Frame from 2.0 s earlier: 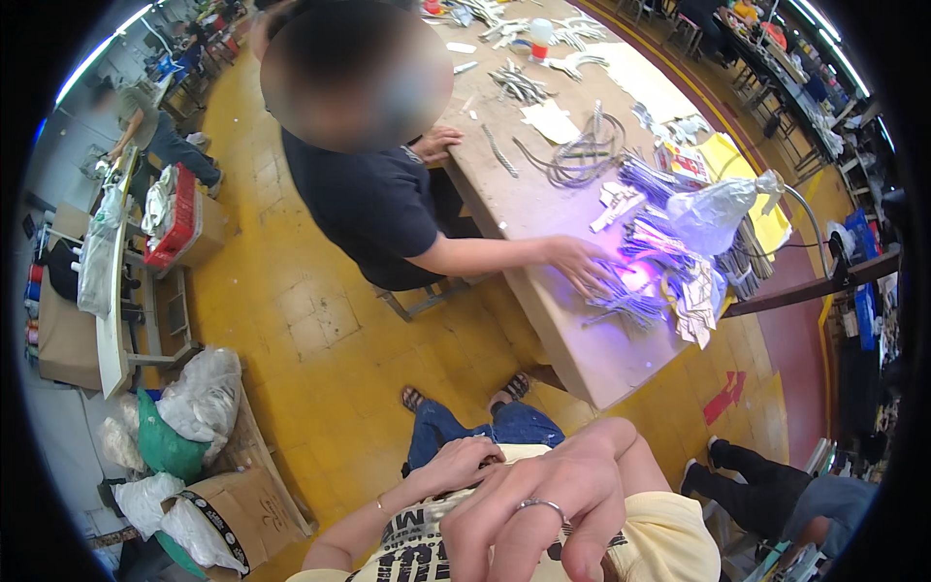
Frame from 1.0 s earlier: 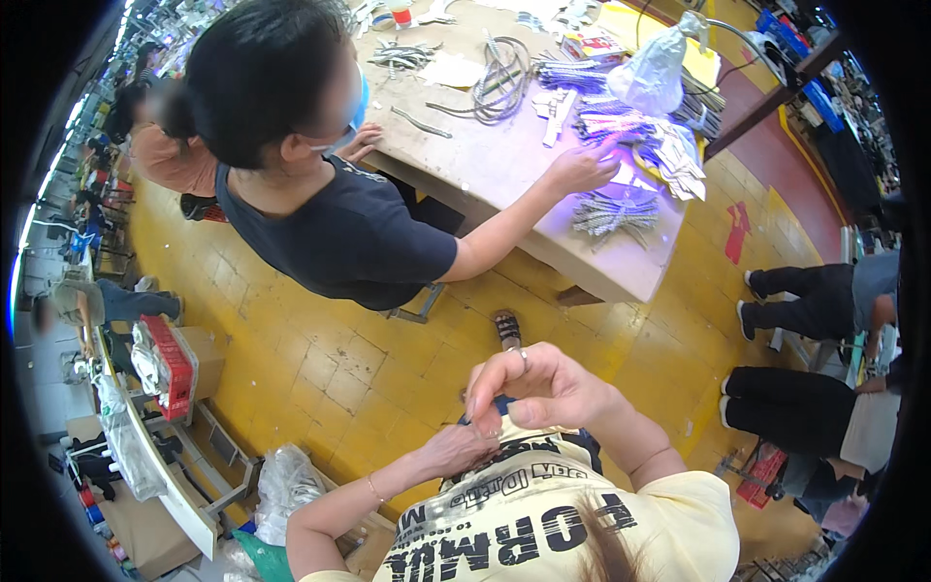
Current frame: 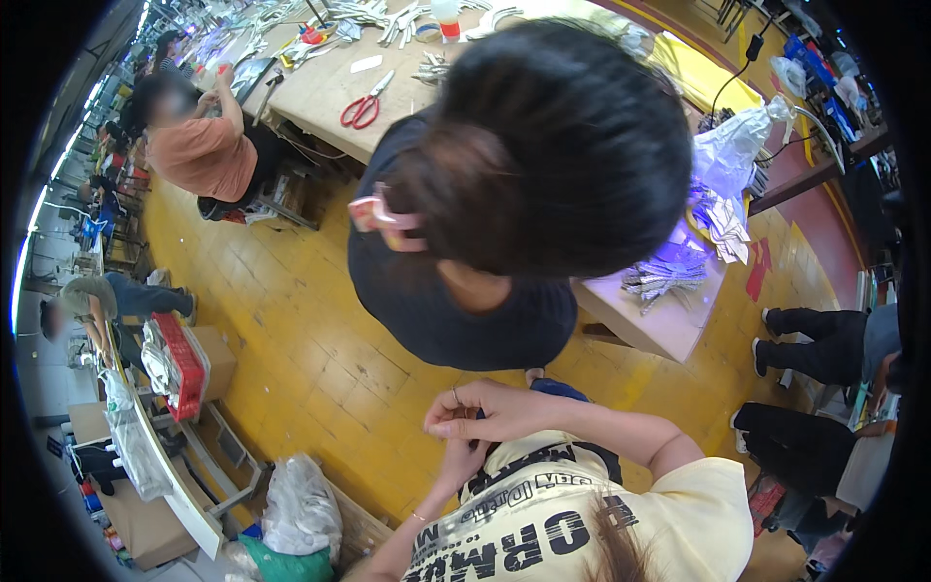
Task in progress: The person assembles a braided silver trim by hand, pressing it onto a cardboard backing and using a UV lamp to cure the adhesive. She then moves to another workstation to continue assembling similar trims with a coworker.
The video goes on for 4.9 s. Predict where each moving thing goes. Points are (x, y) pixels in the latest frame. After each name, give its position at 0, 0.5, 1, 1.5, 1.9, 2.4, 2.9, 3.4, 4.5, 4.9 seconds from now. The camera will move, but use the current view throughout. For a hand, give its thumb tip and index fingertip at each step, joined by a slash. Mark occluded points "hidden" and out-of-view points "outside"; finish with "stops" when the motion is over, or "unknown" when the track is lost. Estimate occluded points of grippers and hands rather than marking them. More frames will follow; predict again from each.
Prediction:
brown flat strip: (464, 415) hidden hidden hidden (525, 378) (525, 383) (519, 381) (522, 376) (515, 373) (524, 364)
left hand: (491, 432)/(485, 413) (442, 445)/(441, 423) (481, 412)/(483, 393) (525, 390)/(536, 372) (520, 390)/(522, 381) (520, 389)/(520, 383) (517, 386)/(516, 378) (519, 380)/(519, 376) (500, 393)/(499, 387) (498, 390)/(499, 391)
right hand: (438, 433)/(432, 431) (372, 443)/(367, 434) (499, 401)/(483, 390) (525, 400)/(509, 397) (536, 356)/(531, 352) (533, 374)/(527, 384) (526, 375)/(522, 380) (524, 370)/(520, 370) (518, 357)/(514, 363) (543, 332)/(539, 340)

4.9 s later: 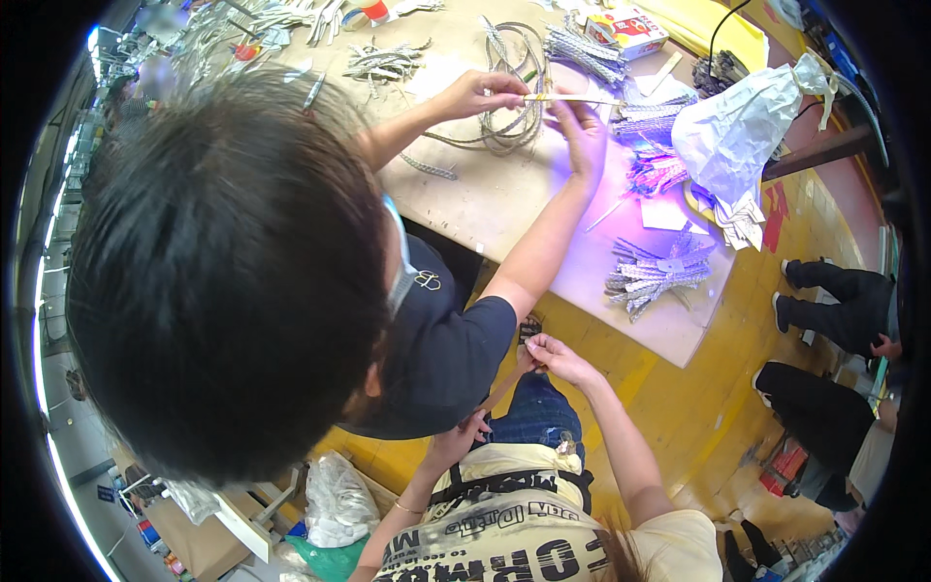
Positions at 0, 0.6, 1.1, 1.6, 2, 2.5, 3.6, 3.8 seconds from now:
brown flat strip: (506, 381) (456, 409) (366, 410) (334, 391) (246, 355) (241, 271) (261, 179) (262, 178)
left hand: (479, 413)/(482, 411) (445, 424)/(450, 422) (360, 425)/(367, 422) (327, 401)/(331, 394) (244, 364)/(249, 362) (240, 305)/(247, 300) (243, 182)/(249, 184) (249, 180)/(255, 181)
right hand: (525, 344)/(524, 349) (465, 381)/(472, 366) (511, 385)/(524, 379) (479, 373)/(489, 368) (357, 342)/(367, 336) (249, 276)/(243, 284) (274, 174)/(279, 171) (274, 173)/(279, 170)

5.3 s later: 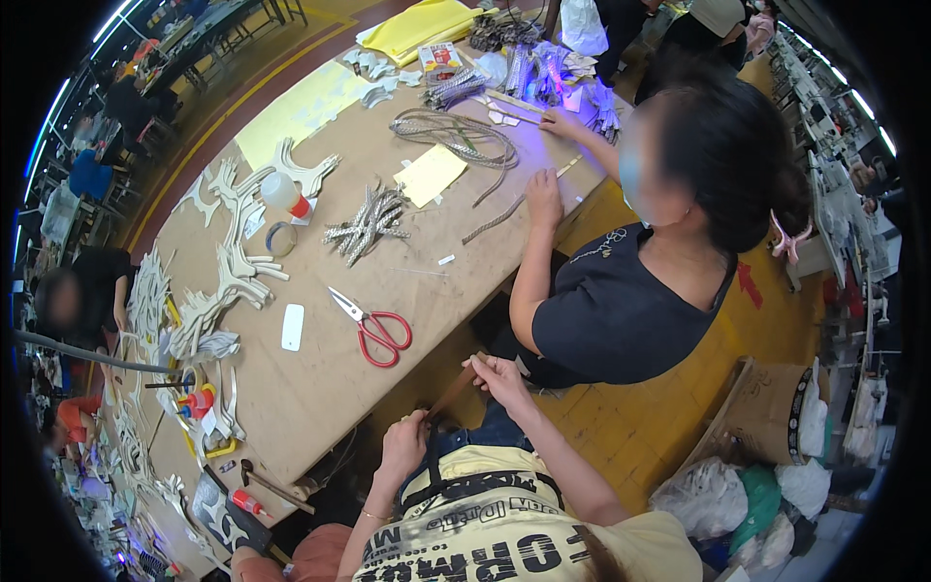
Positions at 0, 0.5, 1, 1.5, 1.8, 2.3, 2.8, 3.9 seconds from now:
brown flat strip: (452, 390) (456, 385) (457, 398) (449, 408) (450, 412) (445, 417) (445, 417) (434, 420)
left hand: (422, 422)/(426, 415) (434, 420)/(434, 412) (433, 431)/(433, 427) (425, 437)/(425, 433) (426, 440)/(427, 435) (423, 443)/(425, 440) stops
right hand: (473, 359)/(462, 364) (475, 347)/(465, 353) (472, 367)/(463, 370) (466, 379)/(457, 384) (467, 385)/(459, 388) (462, 389)/(453, 393) (461, 391)/(452, 394) (441, 398)/(434, 401)

